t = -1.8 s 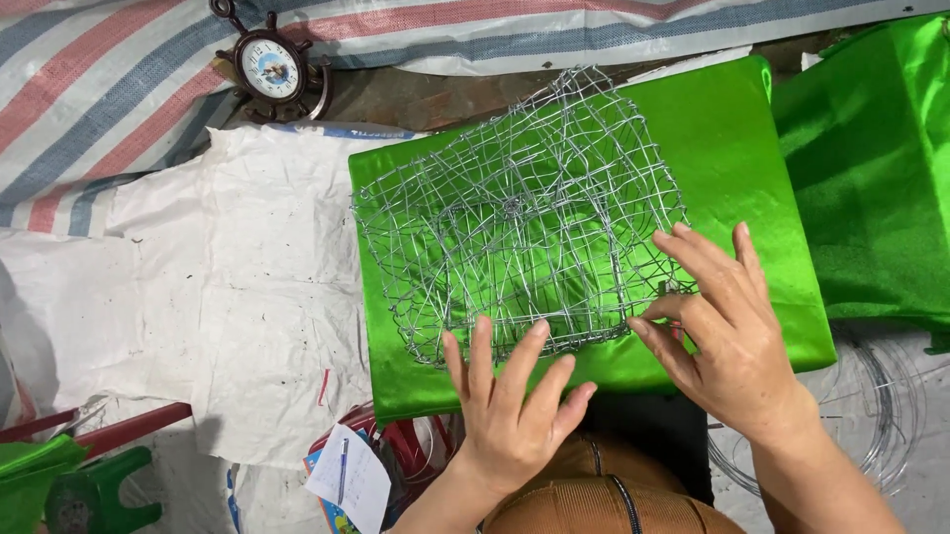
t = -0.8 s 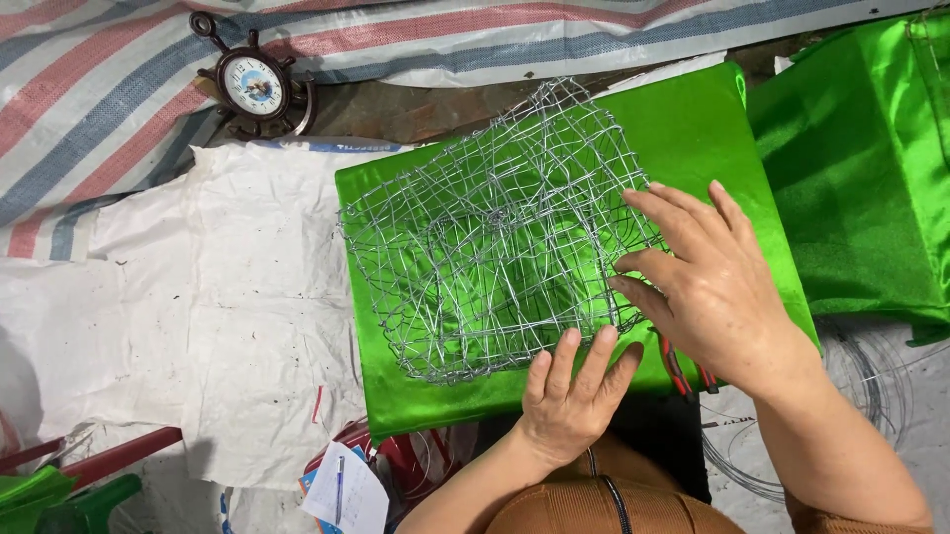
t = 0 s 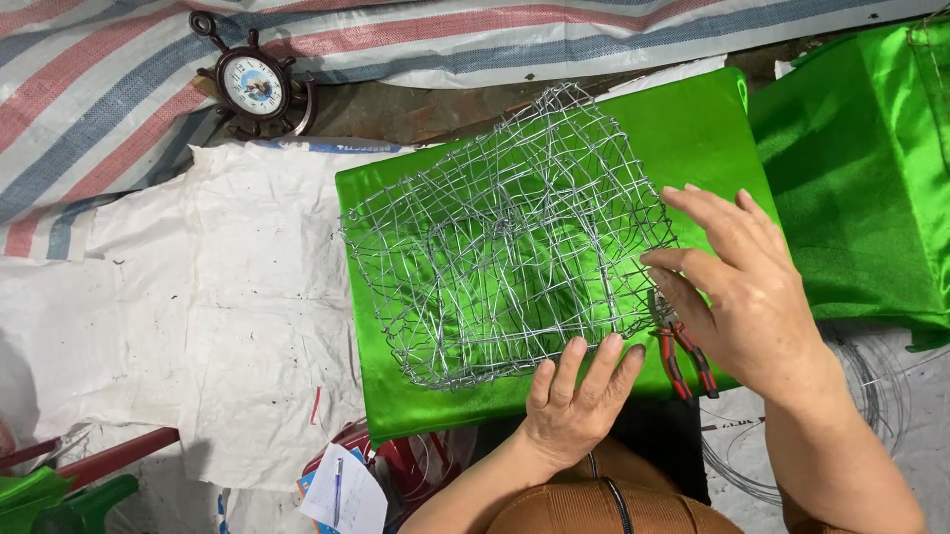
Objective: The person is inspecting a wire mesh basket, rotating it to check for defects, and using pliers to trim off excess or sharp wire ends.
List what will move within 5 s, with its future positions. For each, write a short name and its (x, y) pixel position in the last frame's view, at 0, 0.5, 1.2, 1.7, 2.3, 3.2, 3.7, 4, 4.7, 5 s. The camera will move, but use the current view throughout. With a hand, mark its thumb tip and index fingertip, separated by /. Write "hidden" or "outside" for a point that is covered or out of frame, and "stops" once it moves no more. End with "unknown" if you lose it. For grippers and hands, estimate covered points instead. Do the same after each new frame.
left hand: (636, 359)/(640, 353) (639, 355)/(641, 349) (631, 354)/(638, 351) (613, 348)/(636, 350) (635, 351)/(639, 349) (642, 348)/(628, 350) (634, 360)/(635, 346) stops
right hand: (658, 270)/(657, 264) (634, 291)/(636, 279) (635, 296)/(639, 290) (631, 258)/(628, 241) (629, 254)/(621, 234) (601, 274)/(585, 253) (559, 265)/(532, 258) (559, 266)/(538, 271) (571, 270)/(534, 276) (566, 284)/(539, 280)

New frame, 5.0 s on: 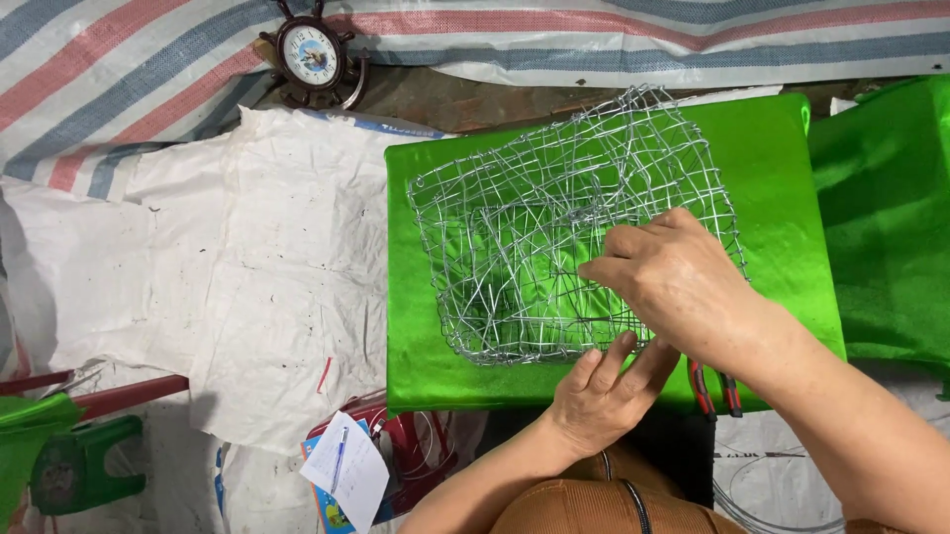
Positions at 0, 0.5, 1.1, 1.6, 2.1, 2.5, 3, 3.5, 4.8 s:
left hand: (665, 366)/(679, 347) (654, 358)/(664, 345) (670, 359)/(678, 352) (622, 354)/(617, 337) (604, 332)/(621, 320) (605, 336)/(621, 321) (615, 336)/(623, 322) (633, 353)/(611, 325) (601, 331)/(613, 322)
right hand: (615, 278)/(589, 271) (600, 259)/(595, 280) (675, 270)/(665, 247) (680, 327)/(684, 315) (632, 306)/(662, 307) (640, 301)/(661, 315) (644, 299)/(669, 311) (647, 334)/(656, 329) (628, 342)/(632, 333)

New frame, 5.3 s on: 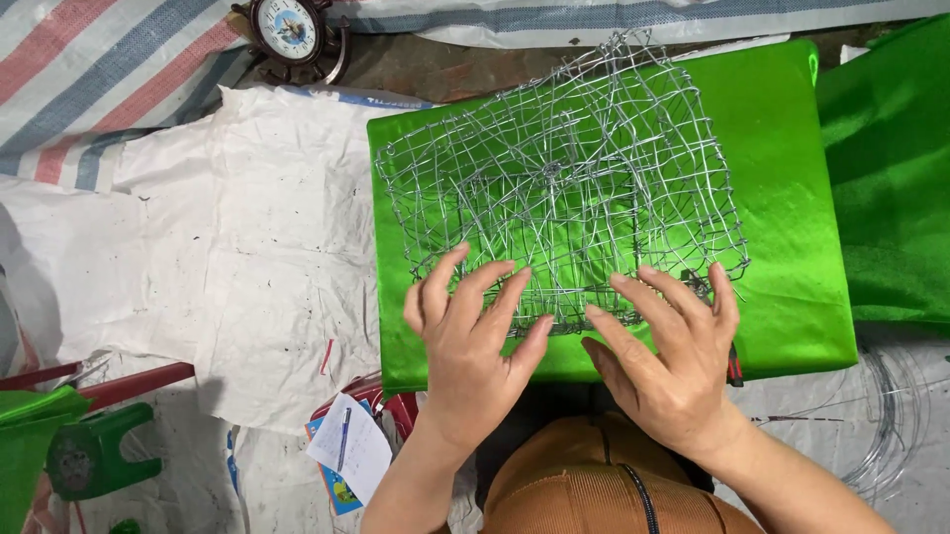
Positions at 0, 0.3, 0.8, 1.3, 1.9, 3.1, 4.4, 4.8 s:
left hand: (549, 313)/(530, 280) (553, 308)/(530, 278) (549, 306)/(540, 281) (550, 307)/(544, 282) (559, 323)/(548, 285) (477, 256)/(478, 227) (484, 261)/(487, 230) (486, 266)/(475, 246)
right hand: (585, 333)/(590, 312) (575, 322)/(576, 309) (581, 325)/(575, 313) (581, 324)/(576, 312) (582, 324)/(577, 315) (521, 288)/(538, 266) (547, 269)/(536, 266) (546, 276)/(537, 274)

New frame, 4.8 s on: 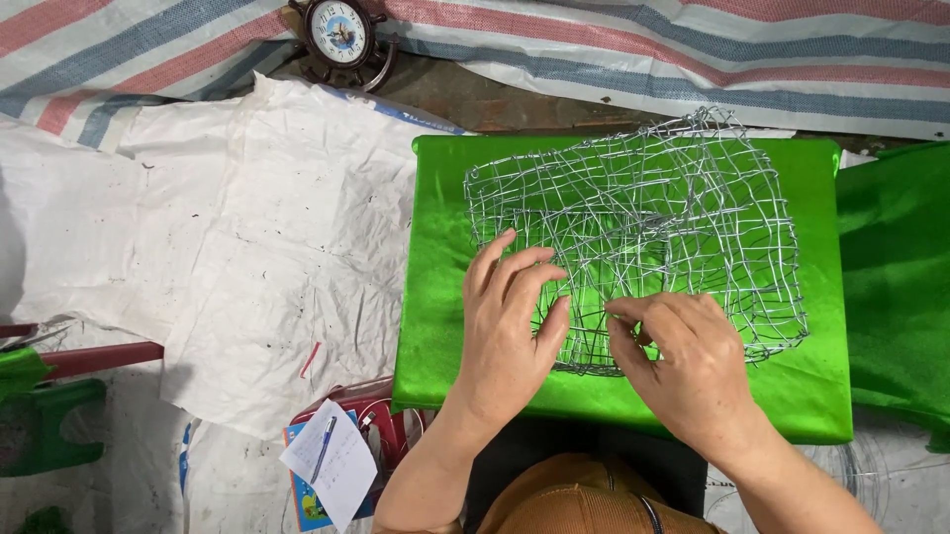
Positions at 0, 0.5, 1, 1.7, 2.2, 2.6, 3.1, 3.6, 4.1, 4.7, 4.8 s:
left hand: (564, 296)/(560, 276) (529, 308)/(552, 274) (539, 290)/(553, 285) (550, 291)/(565, 292) (551, 294)/(569, 293) (557, 298)/(570, 303) (572, 302)/(573, 311) (570, 311)/(579, 318) (563, 300)/(572, 301) (532, 322)/(544, 291) (545, 319)/(550, 284)
right hand: (616, 314)/(611, 311) (612, 346)/(620, 333) (613, 344)/(621, 335) (601, 344)/(615, 336) (599, 342)/(614, 336) (600, 342)/(611, 335) (600, 342)/(610, 338) (604, 341)/(611, 336) (611, 336)/(609, 337) (605, 337)/(619, 336) (607, 340)/(617, 335)

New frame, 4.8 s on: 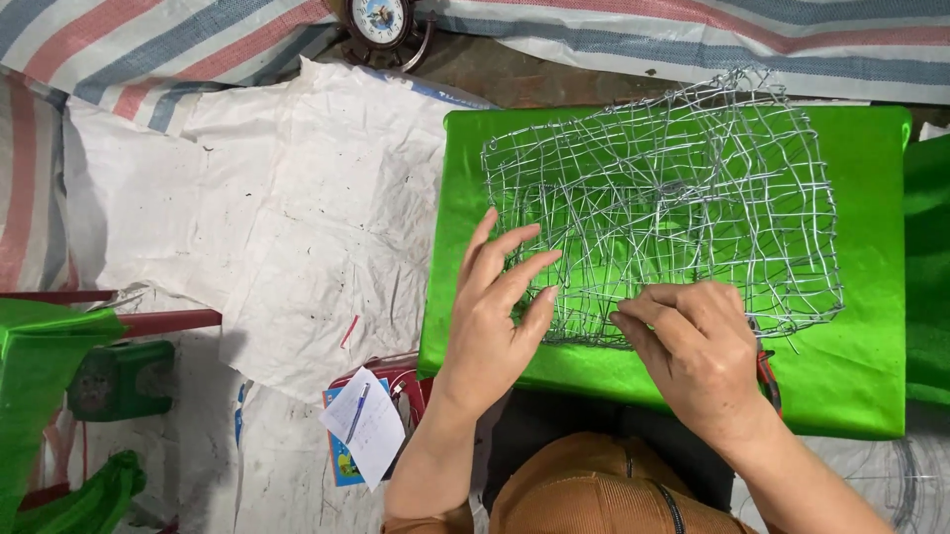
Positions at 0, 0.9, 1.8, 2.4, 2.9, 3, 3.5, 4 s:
left hand: (551, 286)/(556, 251) (549, 308)/(544, 275) (551, 299)/(550, 262) (545, 297)/(558, 260) (541, 299)/(563, 269) (542, 300)/(563, 267) (542, 300)/(564, 270) (559, 295)/(558, 266)
right hand: (616, 311)/(626, 306) (554, 315)/(567, 270) (576, 296)/(558, 275) (576, 297)/(559, 277) (575, 295)/(556, 277) (577, 296)/(556, 277) (572, 294)/(557, 275) (582, 297)/(566, 272)

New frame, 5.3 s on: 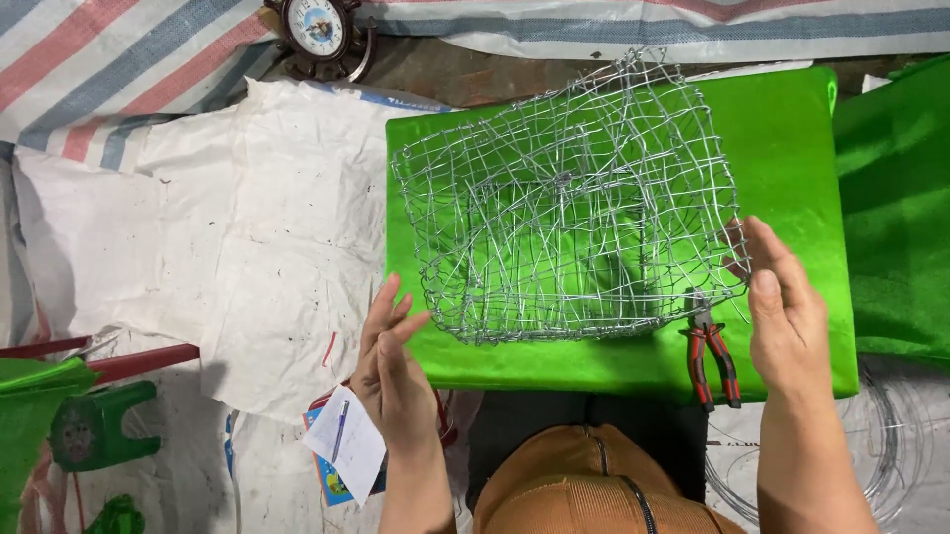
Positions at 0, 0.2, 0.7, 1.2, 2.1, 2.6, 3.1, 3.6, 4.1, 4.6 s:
wire mesh basket: (572, 208) (569, 208) (555, 199) (546, 196) (599, 193) (582, 207) (590, 211) (583, 208) (577, 204) (581, 198)
left hand: (385, 339)/(426, 320) (405, 318)/(387, 270) (382, 296)/(384, 244) (319, 351)/(346, 239) (390, 328)/(400, 246) (422, 344)/(417, 271) (381, 283)/(395, 249) (421, 242)/(453, 232) (432, 235)/(474, 218) (427, 285)/(467, 248)
right hand: (761, 277)/(754, 227) (765, 273)/(729, 226) (774, 295)/(717, 221) (911, 426)/(787, 294) (851, 290)/(774, 203) (777, 292)/(729, 225) (776, 301)/(742, 241) (753, 307)/(716, 258) (763, 307)/(712, 250) (835, 201)/(725, 160)

